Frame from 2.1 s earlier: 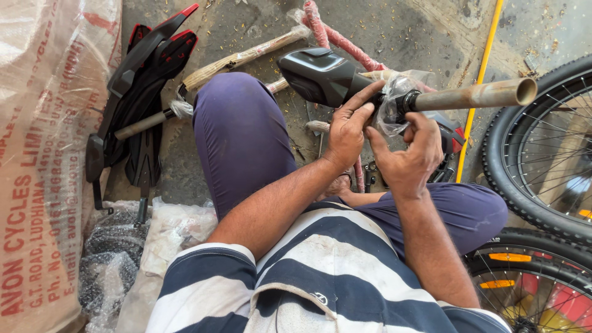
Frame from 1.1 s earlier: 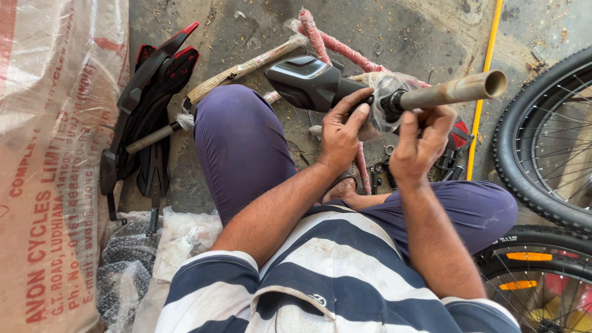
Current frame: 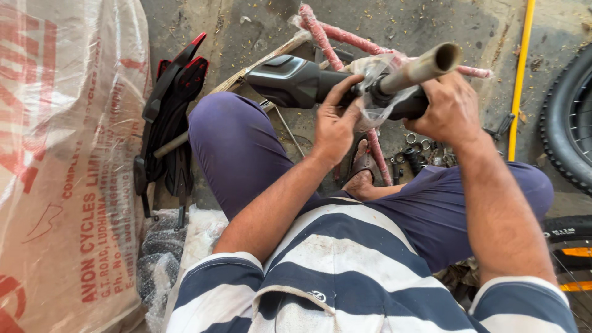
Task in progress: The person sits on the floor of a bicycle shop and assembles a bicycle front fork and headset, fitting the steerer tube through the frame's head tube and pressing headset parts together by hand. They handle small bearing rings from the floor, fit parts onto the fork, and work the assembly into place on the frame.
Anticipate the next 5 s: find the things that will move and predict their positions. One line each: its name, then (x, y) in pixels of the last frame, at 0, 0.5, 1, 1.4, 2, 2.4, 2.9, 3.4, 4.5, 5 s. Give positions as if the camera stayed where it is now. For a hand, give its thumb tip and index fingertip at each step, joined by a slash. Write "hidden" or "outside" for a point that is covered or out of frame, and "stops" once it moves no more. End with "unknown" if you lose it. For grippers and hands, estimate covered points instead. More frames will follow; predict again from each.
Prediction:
bicycle front fork with black mudguard: (377, 90) (394, 92) (380, 92) (378, 90) (379, 88) (391, 91) (405, 95) (407, 98) (399, 95) (398, 97)
small black hex key: hidden hidden hidden hidden hidden hidden hidden hidden (383, 101) (392, 84)
left hand: (363, 100)/(363, 75) (356, 101)/(363, 76) (356, 97)/(363, 80) (355, 95)/(359, 84) (351, 97)/(349, 81) (350, 87)/(348, 79) (380, 134)/(378, 123) (373, 140)/(374, 129) (372, 107)/(369, 94) (383, 98)/(379, 83)
right hand: (411, 118)/(419, 73) (423, 119)/(433, 77) (408, 126)/(423, 87) (399, 123)/(423, 92) (412, 119)/(431, 91) (413, 121)/(430, 85) (412, 124)/(424, 81) (403, 125)/(417, 93) (398, 124)/(410, 86) (400, 125)/(413, 90)

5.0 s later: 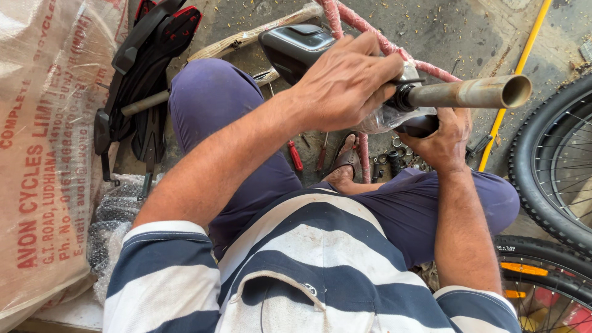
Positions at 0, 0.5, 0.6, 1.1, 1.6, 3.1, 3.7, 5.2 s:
small black hex key: (405, 82) (389, 81) hidden hidden hidden hidden hidden hidden
left hand: (393, 95)/(391, 79) (373, 82)/(379, 66) (353, 79)/(359, 70) (359, 104)/(360, 77) (358, 89)/(358, 78) (388, 90)/(391, 79) (363, 84)/(369, 77) (363, 94)/(368, 71)

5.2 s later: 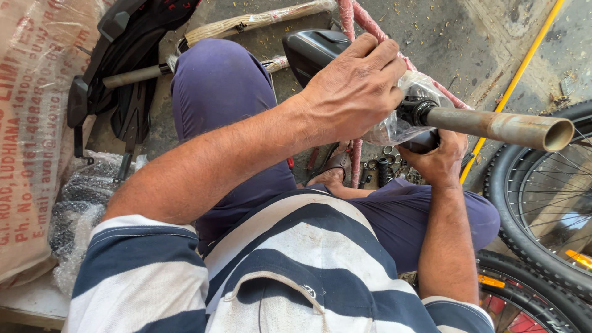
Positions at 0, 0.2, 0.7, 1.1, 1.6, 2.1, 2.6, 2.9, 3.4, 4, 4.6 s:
bicycle front fork with black mudguard: (417, 112) (417, 113) (421, 113) (423, 115) (421, 112) (420, 112) (411, 103) (398, 95) (396, 91) (402, 95) (407, 97)
left hand: (382, 101)/(390, 78) (382, 103)/(388, 82) (381, 98)/(380, 90) (382, 106)/(382, 90) (381, 104)/(387, 84) (387, 107)/(396, 87) (410, 137)/(405, 63) (398, 123)/(388, 57) (400, 134)/(365, 65) (401, 115)/(394, 73) (408, 127)/(399, 74)
right hand: (395, 141)/(422, 112) (396, 141)/(423, 112) (398, 141)/(422, 116) (398, 143)/(424, 117) (399, 140)/(427, 116) (399, 139)/(428, 114) (398, 130)/(423, 103) (386, 131)/(415, 108) (388, 137)/(420, 113) stops

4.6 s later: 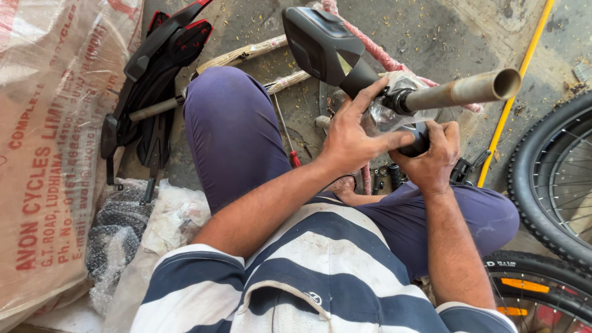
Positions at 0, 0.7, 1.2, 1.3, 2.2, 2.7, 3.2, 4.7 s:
bicycle front fork with black mudguard: (399, 102) (391, 92) (372, 94) (366, 90) (347, 67) (345, 65) (357, 72) (379, 84)
left hand: (400, 128)/(385, 80) (394, 120)/(382, 73) (379, 117)/(368, 71) (374, 114)/(364, 70) (354, 87)/(329, 48) (349, 88)/(339, 53) (364, 92)/(358, 61) (378, 101)/(374, 67)
right hand: (389, 146)/(419, 122) (402, 109)/(405, 109) (375, 116)/(385, 97) (376, 119)/(387, 99) (368, 152)/(399, 129) (364, 153)/(396, 133) (379, 148)/(400, 128) (388, 107)/(393, 99)

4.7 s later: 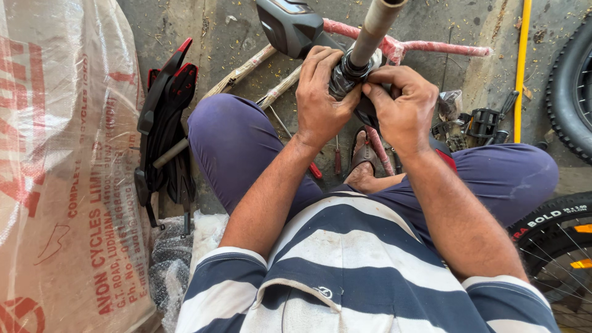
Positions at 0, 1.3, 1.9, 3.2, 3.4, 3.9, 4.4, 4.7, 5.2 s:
bicycle front fork with black mudguard: (352, 68) (353, 70) (358, 73) (395, 75) (391, 78) (369, 85) (354, 89) (349, 87) (344, 84)
left hand: (357, 85)/(341, 54) (355, 88)/(341, 55) (360, 94)/(342, 60) (390, 112)/(377, 62) (388, 112)/(374, 63) (369, 118)/(358, 74) (356, 117)/(345, 76) (351, 116)/(340, 75) (345, 113)/(334, 74)
right hand: (369, 87)/(371, 77) (364, 84)/(369, 79) (372, 89)/(374, 81) (400, 92)/(408, 83) (398, 94)/(405, 87) (378, 103)/(381, 96) (367, 100)/(369, 97) (363, 103)/(366, 97) (361, 102)/(371, 103)

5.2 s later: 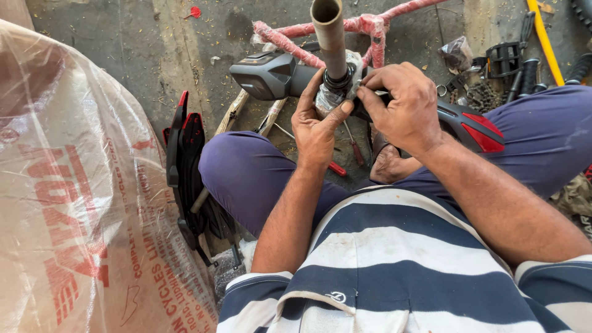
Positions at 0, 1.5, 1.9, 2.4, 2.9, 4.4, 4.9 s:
bicycle front fork with black mudguard: (338, 79) (334, 81) (335, 82) (306, 88) (256, 109) (292, 80) hidden
small black hex key: hidden hidden hidden hidden (458, 133) (337, 152) (474, 207)
left hand: (349, 106)/(325, 72) (348, 106)/(323, 72) (347, 106)/(322, 72) (316, 109)/(282, 82) (274, 106)/(241, 91) (299, 74)/(286, 68) unknown
right hand: (360, 91)/(370, 87) (354, 86)/(365, 77) (353, 87)/(361, 82) (409, 79)/(411, 77) (474, 124)/(464, 127) (337, 150)/(334, 150) (478, 224)/(489, 214)

